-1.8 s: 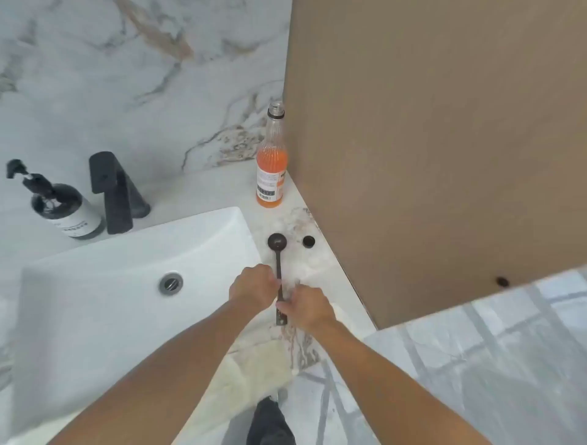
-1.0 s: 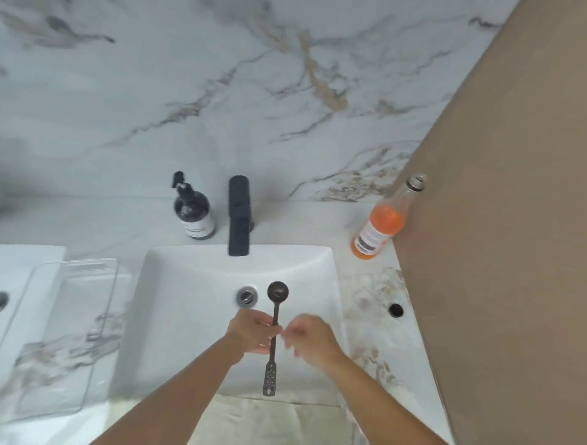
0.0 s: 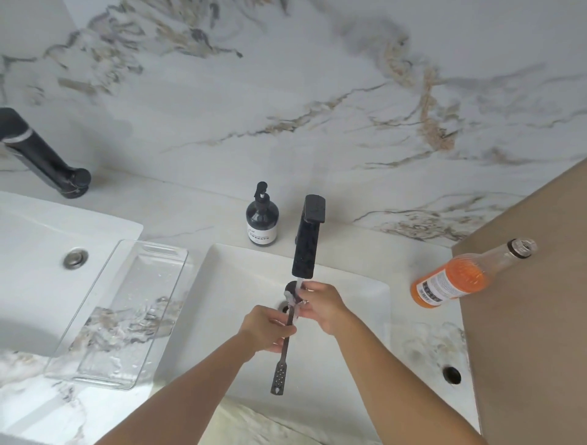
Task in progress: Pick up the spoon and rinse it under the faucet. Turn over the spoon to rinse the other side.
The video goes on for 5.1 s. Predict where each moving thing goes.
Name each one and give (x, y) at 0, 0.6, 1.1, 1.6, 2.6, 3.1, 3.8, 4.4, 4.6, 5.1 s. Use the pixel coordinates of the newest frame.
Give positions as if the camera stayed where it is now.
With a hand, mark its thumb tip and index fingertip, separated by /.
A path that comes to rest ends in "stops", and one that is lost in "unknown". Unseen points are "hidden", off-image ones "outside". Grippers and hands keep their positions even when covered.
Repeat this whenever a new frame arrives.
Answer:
dark brown long-handled spoon: (287, 336) (283, 331) (303, 339) (300, 325) (292, 311) (304, 295) (334, 327) (280, 327) stops
left hand: (293, 331)/(292, 330) (299, 284)/(304, 301) (303, 298)/(312, 295) (302, 292)/(312, 293) (297, 339)/(308, 338) (305, 304)/(318, 294) (306, 356)/(310, 367) (257, 348)/(268, 366) (257, 344)/(268, 359) (255, 350)/(267, 366)
right hand: (293, 291)/(292, 291) (300, 290)/(297, 289) (299, 285)/(294, 287) (325, 237)/(320, 207) (315, 270)/(305, 241) (320, 334)/(308, 280) (363, 278)/(370, 292) (332, 221)/(327, 223) (318, 228)/(319, 232) (320, 265)/(316, 263)

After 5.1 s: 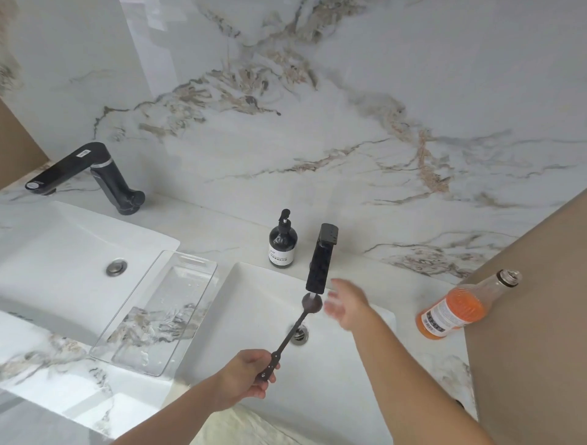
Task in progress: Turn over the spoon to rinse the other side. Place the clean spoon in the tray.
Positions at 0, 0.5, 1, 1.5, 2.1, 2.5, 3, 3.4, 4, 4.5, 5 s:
dark brown long-handled spoon: (291, 334) (298, 325) (303, 320) (345, 300) (279, 295) (277, 321) (276, 321) (273, 350) (306, 323) (299, 330) (264, 333)
left hand: (268, 356)/(277, 371) (284, 335)/(284, 356) (285, 328)/(289, 336) (310, 298)/(319, 299) (247, 293)/(254, 293) (244, 337)/(255, 330) (243, 345)/(258, 337) (241, 380)/(253, 371) (298, 350)/(310, 346) (293, 372)/(298, 374) (257, 374)/(265, 376)
right hand: (331, 284)/(327, 283) (306, 295)/(305, 297) (328, 294)/(327, 290) (379, 298)/(383, 292) (309, 292)/(308, 293) (323, 293)/(320, 294) (334, 281)/(321, 252) (306, 320)/(305, 307) (317, 295)/(328, 265) (306, 344)/(313, 320) (261, 342)/(261, 332)

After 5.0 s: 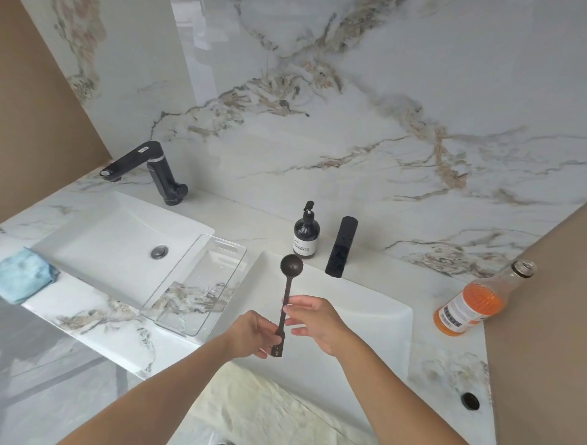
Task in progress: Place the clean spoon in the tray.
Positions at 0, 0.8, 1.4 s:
dark brown long-handled spoon: (285, 305) (202, 270) (203, 288)
left hand: (277, 341)/(284, 342) (187, 294)/(185, 292) (186, 301)/(192, 298)
right hand: (283, 310)/(283, 304) (207, 258)/(204, 264) (208, 277)/(210, 282)

